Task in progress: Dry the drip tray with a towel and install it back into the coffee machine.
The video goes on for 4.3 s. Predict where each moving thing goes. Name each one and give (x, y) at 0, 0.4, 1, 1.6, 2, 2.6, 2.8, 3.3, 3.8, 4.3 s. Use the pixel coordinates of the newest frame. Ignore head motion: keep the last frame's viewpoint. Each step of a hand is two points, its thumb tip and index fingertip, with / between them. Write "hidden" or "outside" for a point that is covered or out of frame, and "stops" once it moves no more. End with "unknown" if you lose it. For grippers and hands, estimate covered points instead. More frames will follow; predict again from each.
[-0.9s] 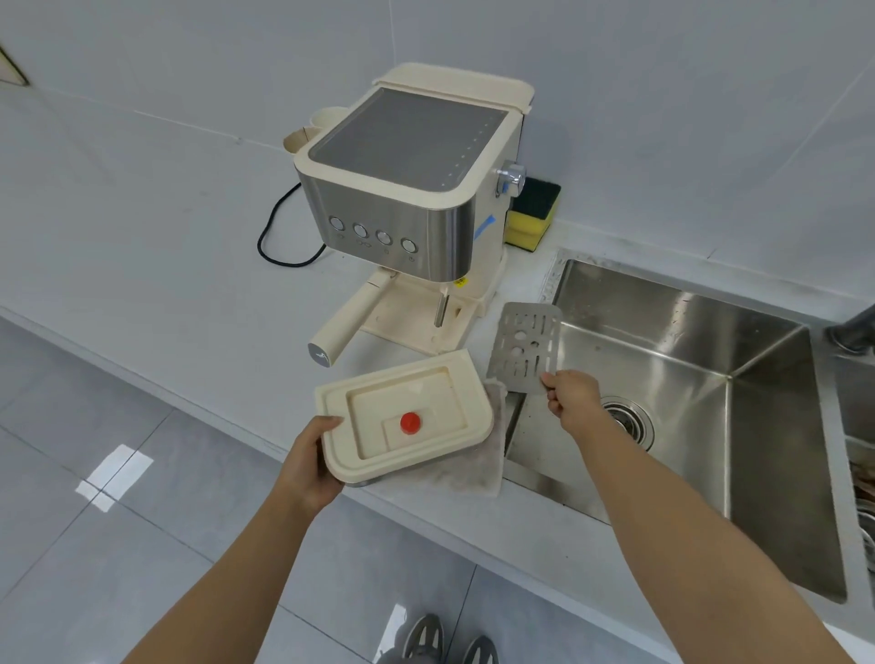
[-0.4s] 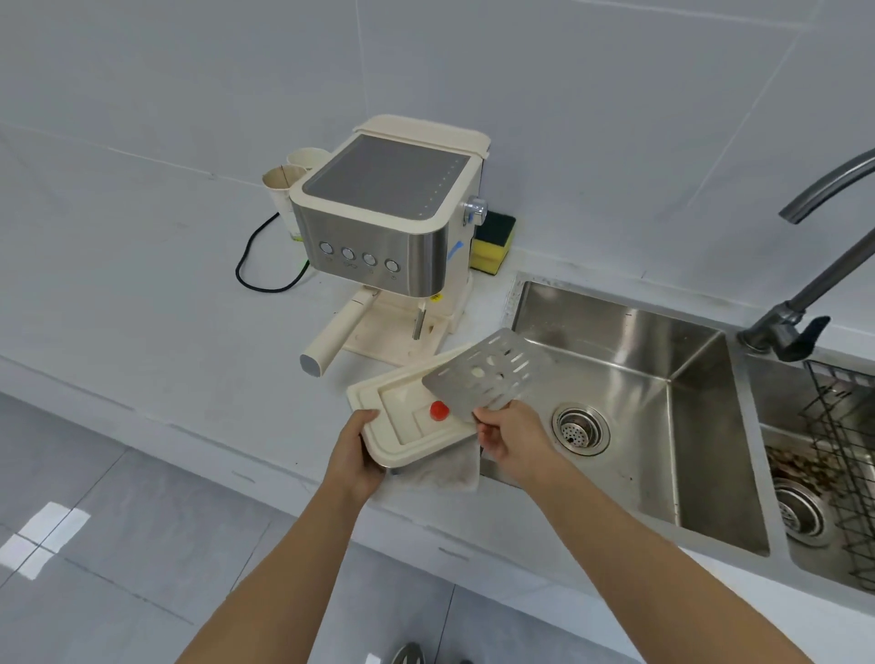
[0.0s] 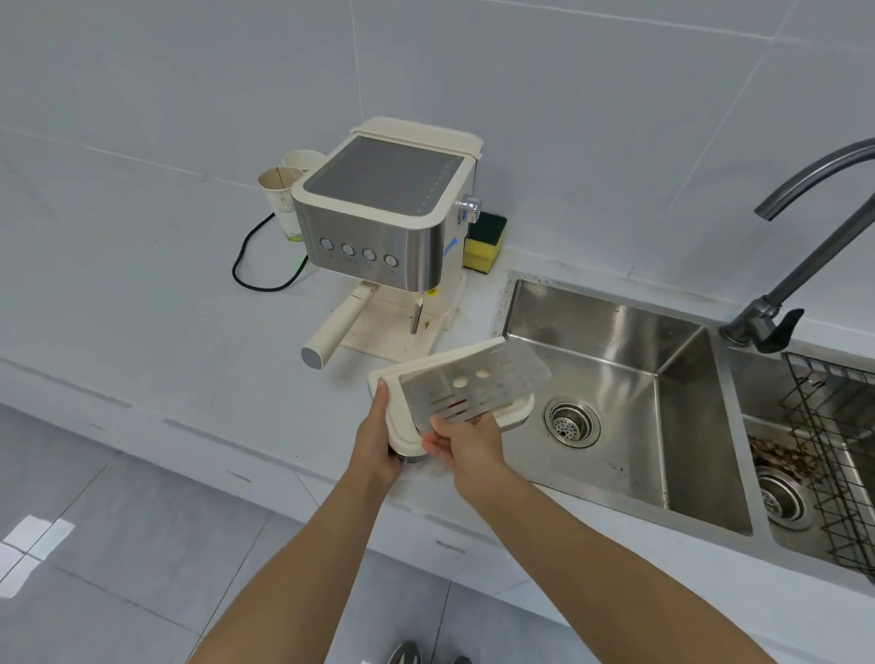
cream plastic drip tray: (450, 397) (456, 388) (457, 391) (437, 400) (427, 404) (396, 409) (381, 389) (367, 352) (375, 337) (380, 340)
slotted metal drip grate: (474, 385) (481, 383) (463, 380) (438, 395) (426, 397) (396, 400) (381, 383) (368, 347) (376, 333) (381, 337)
left hand: (387, 380)/(416, 384) (392, 373)/(422, 379) (416, 385)/(424, 381) (383, 390)/(395, 386) (368, 384)/(382, 385) (332, 394)/(344, 384) (320, 373)/(332, 366) (322, 327)/(334, 323) (332, 316)/(346, 318) (336, 320)/(346, 325)
right hand: (428, 418)/(439, 408) (431, 410)/(444, 401) (423, 417)/(429, 423) (493, 368)/(506, 363) (481, 381)/(480, 375) (434, 450)/(444, 392) (410, 428)/(422, 378) (380, 392)/(408, 358) (385, 371)/(414, 348) (387, 373)/(419, 357)

